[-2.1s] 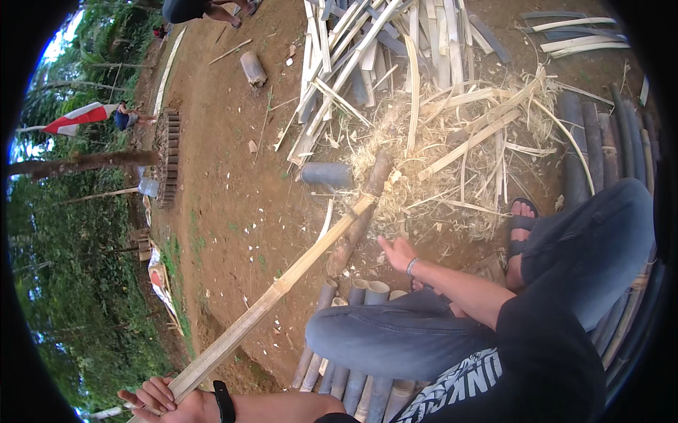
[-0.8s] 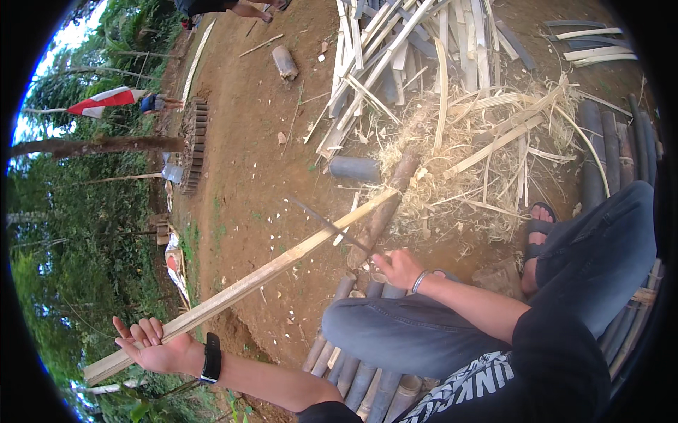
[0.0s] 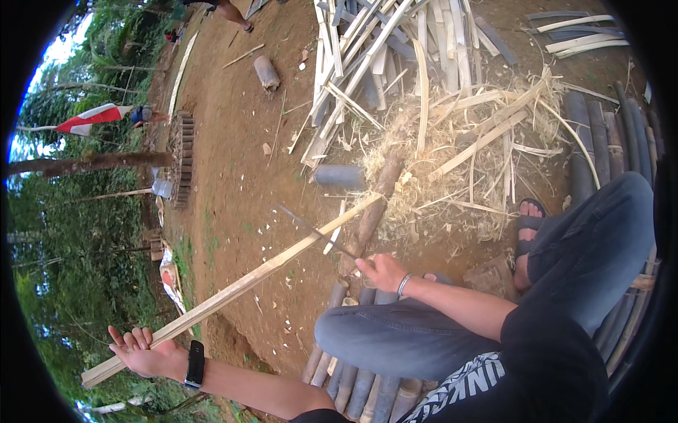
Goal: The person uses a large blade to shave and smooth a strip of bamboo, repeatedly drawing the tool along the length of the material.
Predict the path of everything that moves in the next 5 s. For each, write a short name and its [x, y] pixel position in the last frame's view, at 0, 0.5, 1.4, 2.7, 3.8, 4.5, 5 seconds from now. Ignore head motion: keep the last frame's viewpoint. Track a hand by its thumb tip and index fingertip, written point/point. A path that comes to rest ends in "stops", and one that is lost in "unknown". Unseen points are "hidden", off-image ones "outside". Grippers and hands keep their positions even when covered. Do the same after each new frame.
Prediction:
long pale bamboo strip: [238, 288] [242, 277] [274, 291] [326, 298] [320, 296] [324, 289] [340, 296]
large dark machete blade: [318, 233] [362, 209] [368, 211] [354, 228] [345, 248] [368, 224] [381, 203]
left hand: [110, 345]/[110, 324] [109, 336]/[110, 316] [126, 388]/[117, 362] outside outside outside outside
right hand: [360, 257]/[379, 276] [379, 237]/[394, 259] [385, 235]/[402, 257] [388, 248]/[413, 257] [387, 257]/[415, 260] [403, 233]/[430, 243] [401, 227]/[425, 242]

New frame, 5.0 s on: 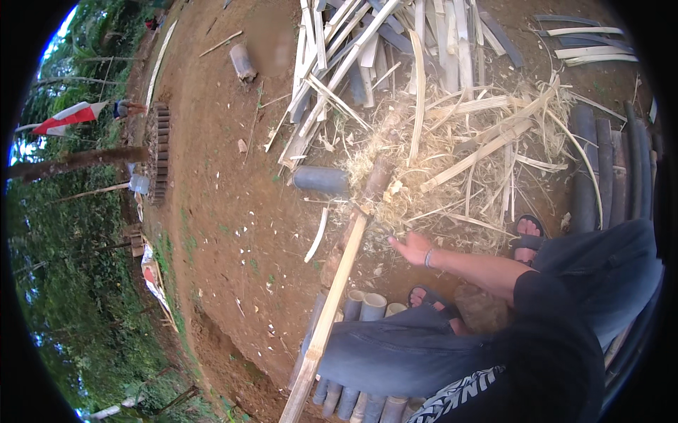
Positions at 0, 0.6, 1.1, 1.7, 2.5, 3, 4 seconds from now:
long pale bamboo strip: [325, 320] [323, 321] [327, 317] [323, 320] [312, 334] [312, 327] [328, 322]
large dark machete blade: [367, 216] [347, 240] [363, 218] [330, 271] [324, 273] [327, 276] [369, 213]
right hand: [389, 243]/[414, 258] [380, 254]/[407, 265] [380, 243]/[404, 258] [376, 266]/[405, 273] [364, 294]/[391, 302] [374, 283]/[401, 289] [387, 237]/[411, 253]

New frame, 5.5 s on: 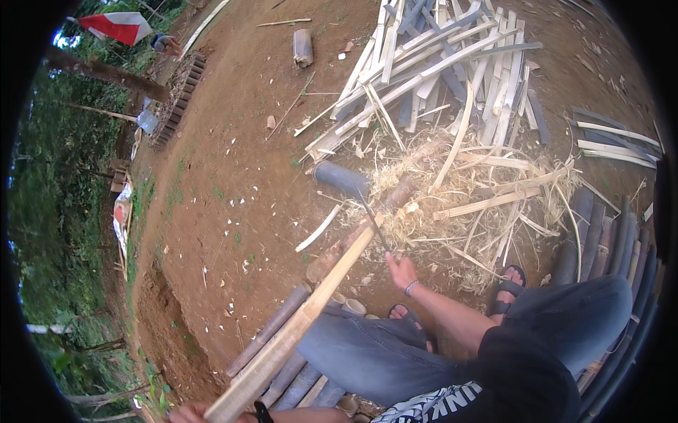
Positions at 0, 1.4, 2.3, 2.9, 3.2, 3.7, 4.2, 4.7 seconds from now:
long pale bamboo strip: [302, 319] [276, 261] [278, 251] [250, 261] [251, 257] [248, 255] [216, 247] [220, 241]
large dark machete blade: [374, 223] [360, 229] [380, 219] [341, 221] [352, 219] [380, 219] [374, 223] [350, 222]
left hand: outside [202, 279]/[234, 286] [219, 256]/[250, 266] [190, 267]/[221, 278] [188, 263]/[219, 274] [188, 258]/[219, 269] [184, 236]/[216, 248] [186, 231]/[216, 241]
right hand: [385, 254]/[396, 274] [371, 259]/[379, 283] [389, 249]/[388, 271] [373, 254]/[383, 277] [375, 254]/[383, 276] [388, 245]/[391, 272] [376, 252]/[382, 276] [366, 257]/[374, 277]

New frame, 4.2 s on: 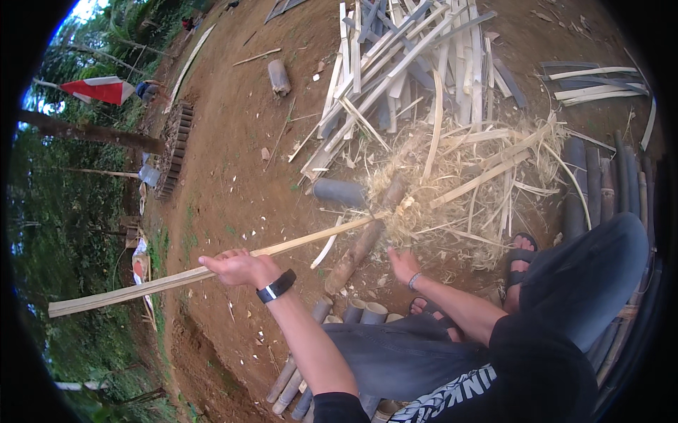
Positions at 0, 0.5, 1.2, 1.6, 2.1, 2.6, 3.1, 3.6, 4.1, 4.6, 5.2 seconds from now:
long pale bamboo strip: [228, 266] [231, 261] [209, 274] [207, 259] [214, 261] [218, 265] [216, 264] [233, 261] [231, 256] [234, 257] [230, 261]
large dark machete blade: [376, 223] [354, 227] [370, 228] [374, 223] [349, 234] [360, 230] [381, 226] [345, 231] [334, 230] [372, 227] [372, 224]
left hand: [198, 261]/[228, 267] [199, 256]/[227, 261] [205, 260]/[233, 266] [203, 247]/[231, 256] [200, 253]/[229, 259] [200, 258]/[230, 264] [197, 254]/[227, 257] [196, 262]/[220, 263] [196, 255]/[219, 248] [195, 255]/[220, 251] [199, 258]/[226, 260]
right hand: [384, 250]/[395, 272] [375, 256]/[388, 275] [385, 248]/[394, 263] [389, 251]/[397, 267] [366, 260]/[376, 277] [371, 261]/[384, 280] [382, 251]/[392, 274] [362, 258]/[374, 276] [367, 260]/[380, 277] [378, 253]/[388, 273] [383, 256]/[394, 273]

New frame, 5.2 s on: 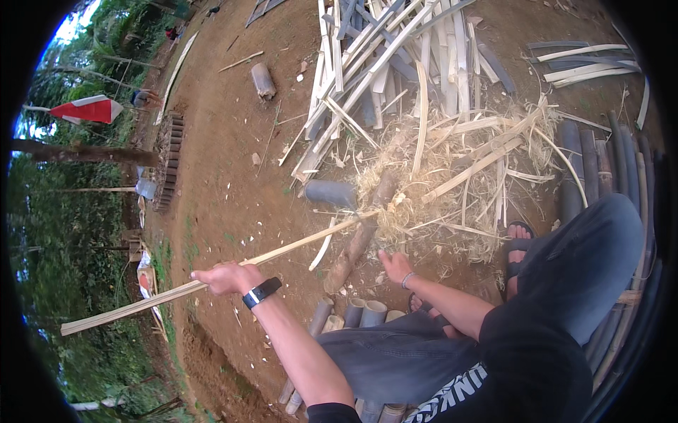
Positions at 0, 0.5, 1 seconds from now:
long pale bamboo strip: [222, 274] [193, 274] [197, 271]
large dark machete blade: [362, 223] [350, 231] [381, 223]
left hand: [193, 273]/[219, 273] [191, 261]/[222, 267] [193, 254]/[224, 260]
right hand: [375, 255]/[389, 270] [376, 250]/[387, 265] [393, 244]/[406, 257]

